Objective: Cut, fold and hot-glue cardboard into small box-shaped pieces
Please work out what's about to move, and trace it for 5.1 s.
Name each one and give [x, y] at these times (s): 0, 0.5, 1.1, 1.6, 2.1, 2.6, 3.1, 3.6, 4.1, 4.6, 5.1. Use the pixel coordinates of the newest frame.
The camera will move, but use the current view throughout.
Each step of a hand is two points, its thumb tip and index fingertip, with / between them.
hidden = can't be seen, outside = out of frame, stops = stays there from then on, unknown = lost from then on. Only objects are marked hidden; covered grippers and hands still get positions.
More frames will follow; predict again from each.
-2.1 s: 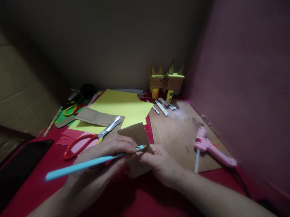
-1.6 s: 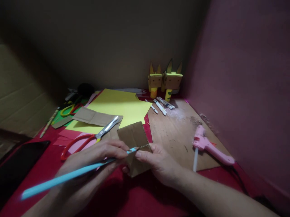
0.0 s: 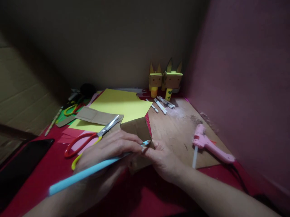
light blue pen-shaped tool: [100, 166] [89, 145] [82, 131] stops
creased cardboard strip with black print: [140, 143] [142, 141] [139, 144] [137, 145] [136, 148] [138, 155] [141, 159] [132, 150] [128, 146] [127, 157] [133, 161]
right hand: [139, 147]/[130, 152] [141, 143]/[132, 144] [138, 148]/[128, 149] [135, 150]/[126, 154] [135, 149]/[127, 153] [133, 149]/[127, 160] [132, 149]/[132, 153] [128, 159]/[126, 155] [130, 162]/[137, 135] [131, 173]/[130, 175] [135, 149]/[142, 140]

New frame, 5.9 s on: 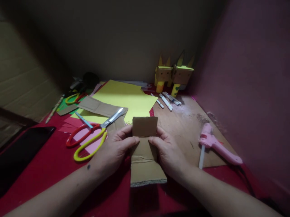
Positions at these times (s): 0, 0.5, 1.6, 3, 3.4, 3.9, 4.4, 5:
creased cardboard strip with black print: [145, 151] [150, 158] [149, 156] hidden [129, 176] [146, 160] [145, 151] [142, 157]
left hand: [141, 139]/[147, 124] [141, 139]/[145, 139] [143, 139]/[148, 136] unknown
right hand: [147, 140]/[144, 126] [148, 140]/[151, 138] [147, 137]/[152, 137] [148, 153]/[134, 140] [148, 155]/[138, 141] [144, 158]/[139, 139] [144, 147]/[146, 132] [145, 140]/[149, 137]

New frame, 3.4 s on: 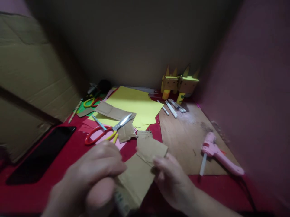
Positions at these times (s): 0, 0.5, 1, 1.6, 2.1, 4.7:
creased cardboard strip with black print: [140, 172] [152, 162] [151, 154] [149, 159] [148, 161] [145, 164]
left hand: [106, 196]/[113, 175] [154, 149]/[162, 144] [142, 135]/[148, 126] [154, 147]/[156, 145] [150, 139]/[149, 143] [102, 104]/[93, 100]
right hand: [155, 157]/[146, 145] [151, 160]/[147, 144] [151, 150]/[152, 137] [152, 145]/[155, 142] [153, 140]/[149, 142] [160, 170]/[143, 135]

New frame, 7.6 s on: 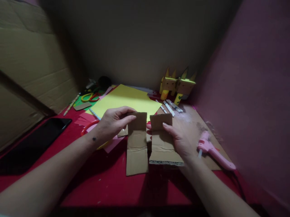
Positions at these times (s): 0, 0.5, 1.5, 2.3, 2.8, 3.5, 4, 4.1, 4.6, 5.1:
creased cardboard strip with black print: [163, 140] [158, 150] [148, 157] [144, 159] [141, 157] [138, 152] [139, 147] [140, 148] [140, 145] [146, 148]
plain creased cardboard strip: [137, 143] [152, 173] hidden hidden hidden [139, 182] hidden hidden hidden [147, 151]
left hand: [137, 118]/[138, 116] [148, 125]/[148, 123] [149, 127]/[154, 126] [151, 127]/[154, 125] [151, 130]/[154, 129] [152, 125]/[154, 123] [146, 119]/[147, 116] [145, 119]/[146, 116] [141, 117]/[140, 118] [140, 119]/[139, 116]
right hand: [162, 123]/[155, 123] [150, 133]/[155, 123] [149, 139]/[149, 123] [150, 139]/[146, 125] [145, 138]/[143, 126] [144, 148]/[144, 123] [140, 158]/[142, 126] [139, 158]/[141, 128] [142, 162]/[138, 134] [152, 161]/[138, 136]

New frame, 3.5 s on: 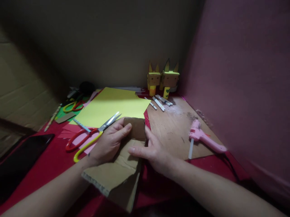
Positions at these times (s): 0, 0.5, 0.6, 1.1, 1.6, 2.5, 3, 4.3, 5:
creased cardboard strip with black print: [123, 157] [127, 151] [128, 151] [128, 148] [136, 149] [133, 138] [124, 131] [129, 131] [130, 132]
plain creased cardboard strip: [129, 187] hidden hidden hidden [133, 155] [124, 142] [119, 134] [127, 145] [129, 146]
left hand: [136, 125]/[139, 123] [131, 120]/[133, 116] [130, 120]/[132, 116] [126, 118]/[125, 120] [126, 121]/[125, 118] [135, 133]/[137, 130] [125, 134]/[125, 134] [124, 118]/[122, 111] [119, 115]/[115, 106]
right hand: [127, 152]/[129, 125] [125, 163]/[128, 128] [124, 163]/[128, 130] [130, 166]/[125, 137] [142, 162]/[126, 139] [136, 156]/[128, 128] [135, 162]/[127, 124] [131, 144]/[131, 138] [141, 148]/[135, 129]

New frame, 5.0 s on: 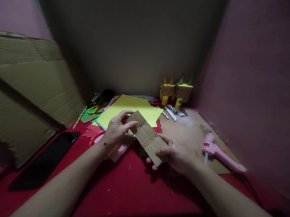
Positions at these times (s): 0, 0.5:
plain creased cardboard strip: [145, 151] [151, 149]
right hand: [157, 154]/[150, 135] [157, 147]/[150, 133]

